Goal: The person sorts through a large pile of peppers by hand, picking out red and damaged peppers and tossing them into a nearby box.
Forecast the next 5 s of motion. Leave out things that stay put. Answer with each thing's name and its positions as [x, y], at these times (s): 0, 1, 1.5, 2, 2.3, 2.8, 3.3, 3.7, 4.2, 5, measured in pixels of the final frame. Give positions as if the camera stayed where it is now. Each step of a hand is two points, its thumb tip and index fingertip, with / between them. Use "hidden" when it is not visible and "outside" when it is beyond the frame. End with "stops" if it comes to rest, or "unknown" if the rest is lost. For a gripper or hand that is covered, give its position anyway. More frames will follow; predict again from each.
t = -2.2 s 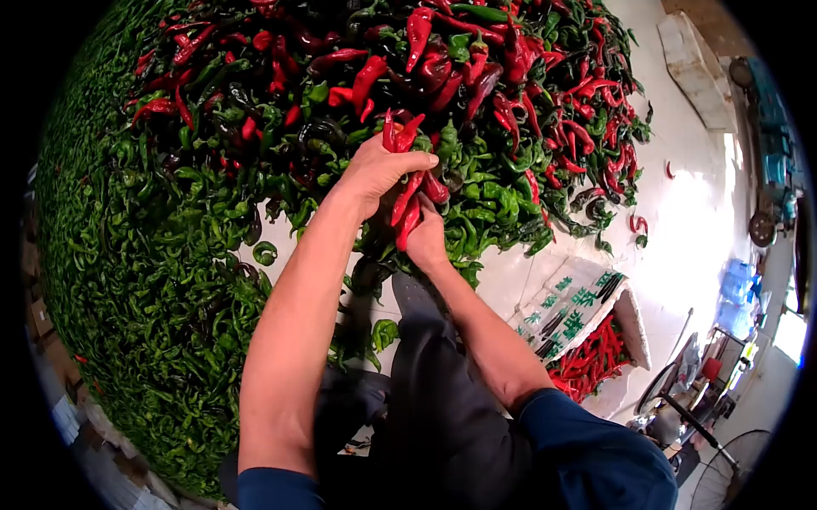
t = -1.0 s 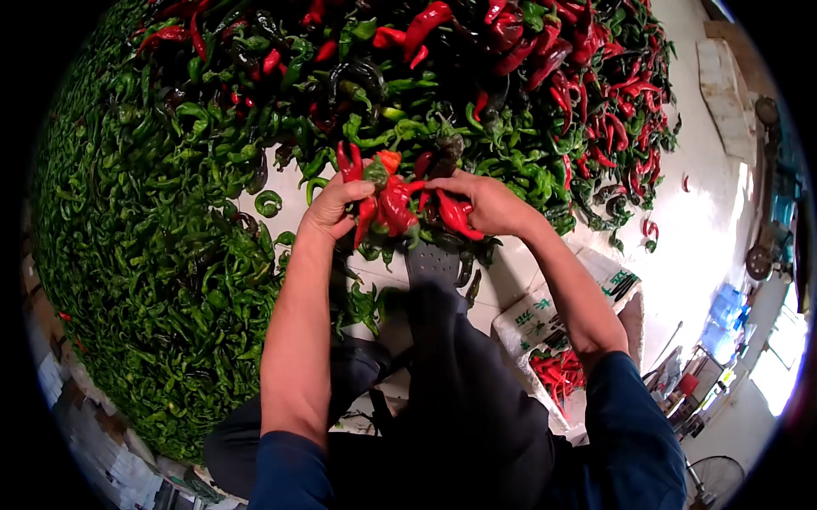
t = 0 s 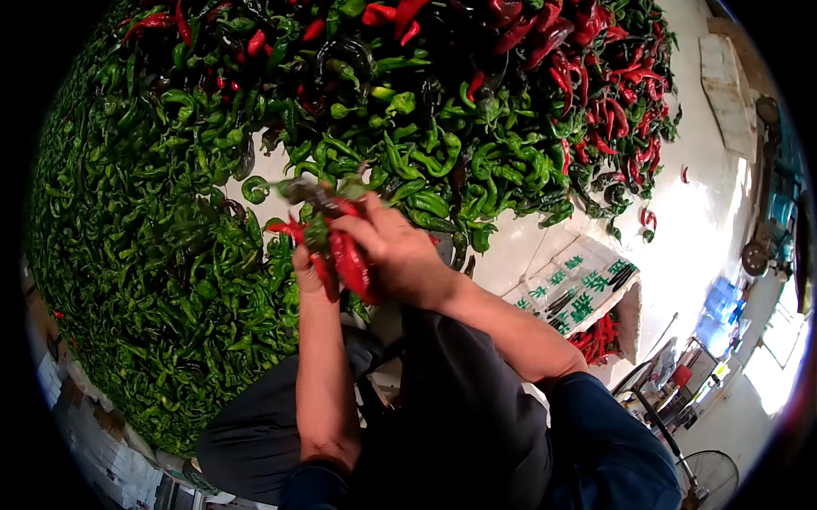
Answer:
bunch of red peppers: [334, 240] [119, 205] [161, 441] [225, 487] [230, 486] [237, 475] [261, 477] outside hidden hidden
left hand: [302, 248]/[324, 190] [47, 174]/[88, 118] [149, 445]/[138, 418] [217, 485]/[208, 475] [221, 492]/[216, 480] [229, 477]/[227, 466] [263, 481]/[253, 474] outside [308, 419]/[313, 413] [219, 385]/[221, 355]
right hand: [358, 261]/[341, 218] [71, 243]/[85, 217] [167, 456]/[118, 424] [211, 503]/[198, 471] [209, 494]/[203, 467] [217, 484]/[216, 461] [243, 480]/[251, 465] outside [391, 244]/[392, 187] [399, 241]/[408, 223]

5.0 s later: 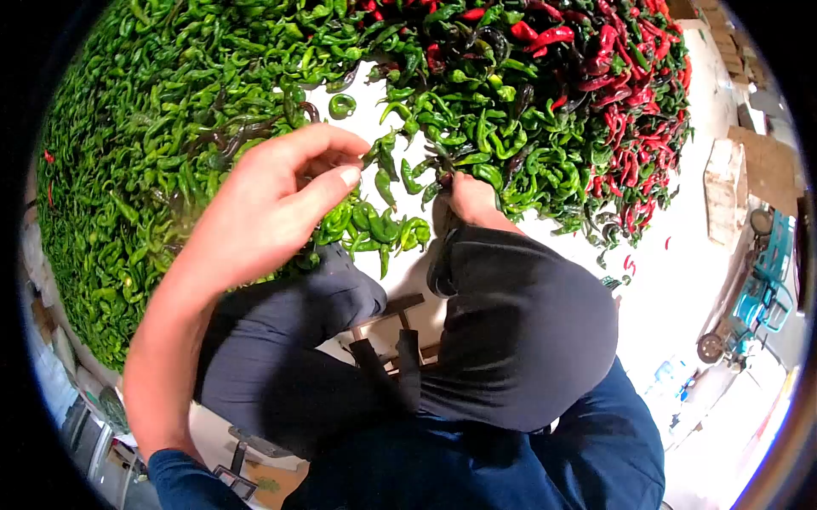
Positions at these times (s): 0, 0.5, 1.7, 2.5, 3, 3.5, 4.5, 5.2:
small dark green pepper: hidden [477, 189] [614, 322] [426, 162] [441, 175] [539, 209] [452, 170] [449, 178]
long yellowish green pepper: hidden hidden hidden [368, 160] [384, 172] [503, 191] hidden hidden
left hand: [351, 173]/[361, 152] [393, 182]/[371, 173] [334, 162]/[324, 145] [376, 162]/[380, 140] [393, 173]/[407, 153] [401, 226]/[403, 208] [324, 167]/[317, 170] [304, 118]/[306, 119]
right hand: [448, 195]/[460, 183] [458, 195]/[469, 195] [605, 314]/[607, 313] [403, 176]/[397, 155] [417, 182]/[416, 162] [522, 209]/[524, 194] [441, 176]/[439, 165] [432, 185]/[432, 179]

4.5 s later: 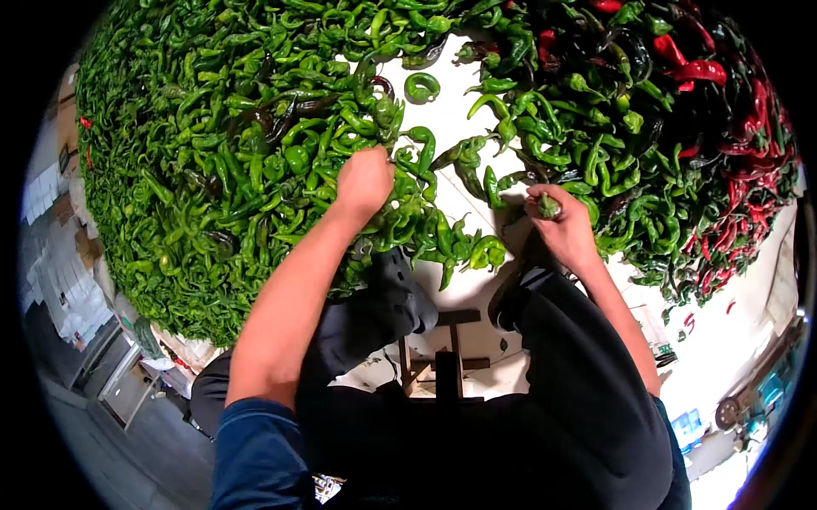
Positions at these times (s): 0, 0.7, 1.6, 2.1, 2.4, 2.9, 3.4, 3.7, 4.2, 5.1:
small dark green pepper: [548, 207] [541, 210] [640, 306] [654, 365] [622, 280] [637, 266] [660, 242] [681, 348] [638, 409] hidden
left hand: [392, 167]/[383, 167] [365, 111]/[369, 110] [452, 202]/[449, 198] [417, 179]/[409, 175] [444, 174]/[437, 175] [582, 260]/[580, 255] [566, 245]/[568, 237] [546, 254]/[561, 244] [536, 247]/[539, 233] [627, 178]/[612, 148]
right hand: [534, 211]/[534, 195] [520, 215]/[521, 205] [624, 295]/[629, 287] [645, 369]/[655, 351] [605, 270]/[606, 266] [618, 252]/[624, 246] [640, 229]/[641, 227] [691, 353]/[685, 338] [631, 409]/[633, 407] [748, 179]/[792, 205]

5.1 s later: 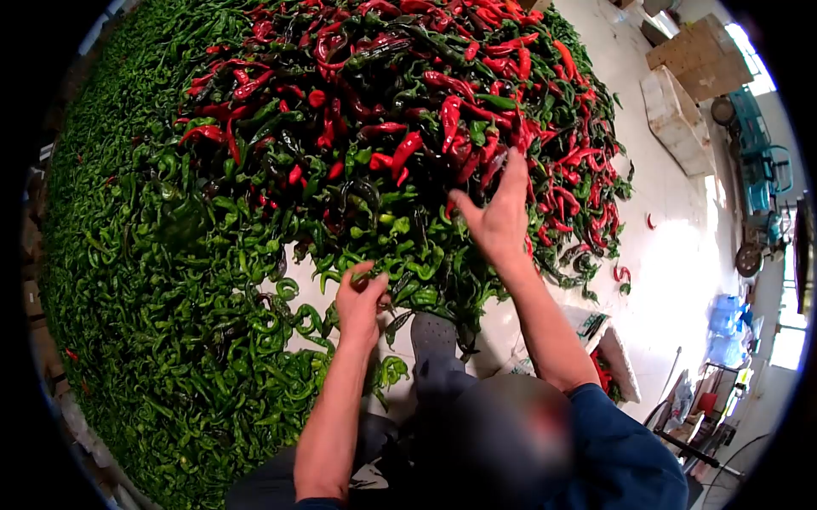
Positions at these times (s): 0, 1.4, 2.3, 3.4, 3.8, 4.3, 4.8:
bunch of red and dark green peppers: hidden [521, 190] [500, 181] [449, 224] [424, 258] [400, 276] [377, 224]
left hand: [385, 278]/[373, 267] [474, 190]/[445, 190] [424, 249]/[410, 220] [428, 233]/[402, 193] [404, 261]/[399, 222] [399, 285]/[387, 253] [367, 210]/[362, 201]
right hand: [460, 191]/[515, 149] [532, 194]/[525, 168] [506, 188]/[493, 157] [478, 239]/[462, 208] [450, 270]/[430, 242] [409, 278]/[409, 238] [370, 206]/[380, 166]

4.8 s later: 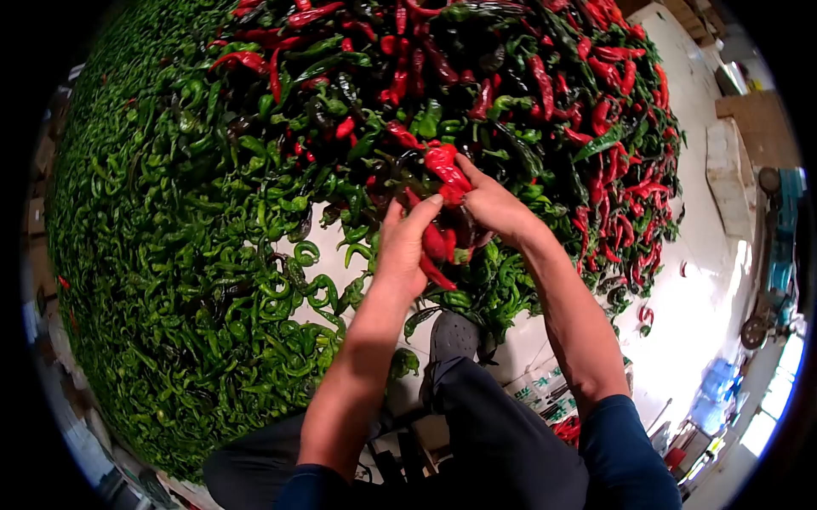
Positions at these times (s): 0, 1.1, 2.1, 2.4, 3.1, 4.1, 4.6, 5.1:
bunch of red and dark green peppers: [440, 214] [409, 187] [401, 192] [408, 244] [98, 318] [238, 495] outside outside
left hand: [435, 197]/[427, 181] [399, 167]/[421, 158] [388, 176]/[407, 172] [414, 273]/[403, 237] unknown
right hand: [439, 192]/[455, 143] [421, 191]/[390, 138] [409, 199]/[386, 142] [425, 259]/[391, 192] unknown

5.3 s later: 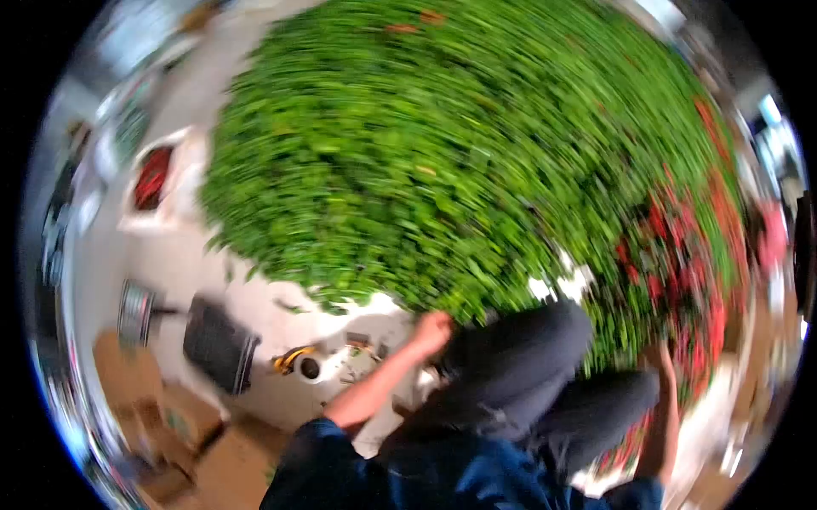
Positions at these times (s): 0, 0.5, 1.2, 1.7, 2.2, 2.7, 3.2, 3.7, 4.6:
small bunch of red peppers: hidden hidden hidden hidden [575, 308] [606, 271] [638, 267] [589, 269] [595, 292]
left hand: [447, 326]/[448, 323] [557, 292]/[553, 283] [616, 302]/[617, 293] [611, 307]/[610, 292] [571, 308]/[569, 302] [609, 276]/[606, 270] [635, 274]/[635, 263] [596, 269]/[594, 265] [585, 297]/[590, 290]
right hand: [638, 352]/[642, 344] [593, 360]/[602, 355] [616, 320]/[620, 314] [590, 343]/[587, 342] [610, 336]/[607, 335] [644, 297]/[647, 293] [634, 295]/[639, 285] [622, 321]/[623, 316] [622, 312]/[620, 310]

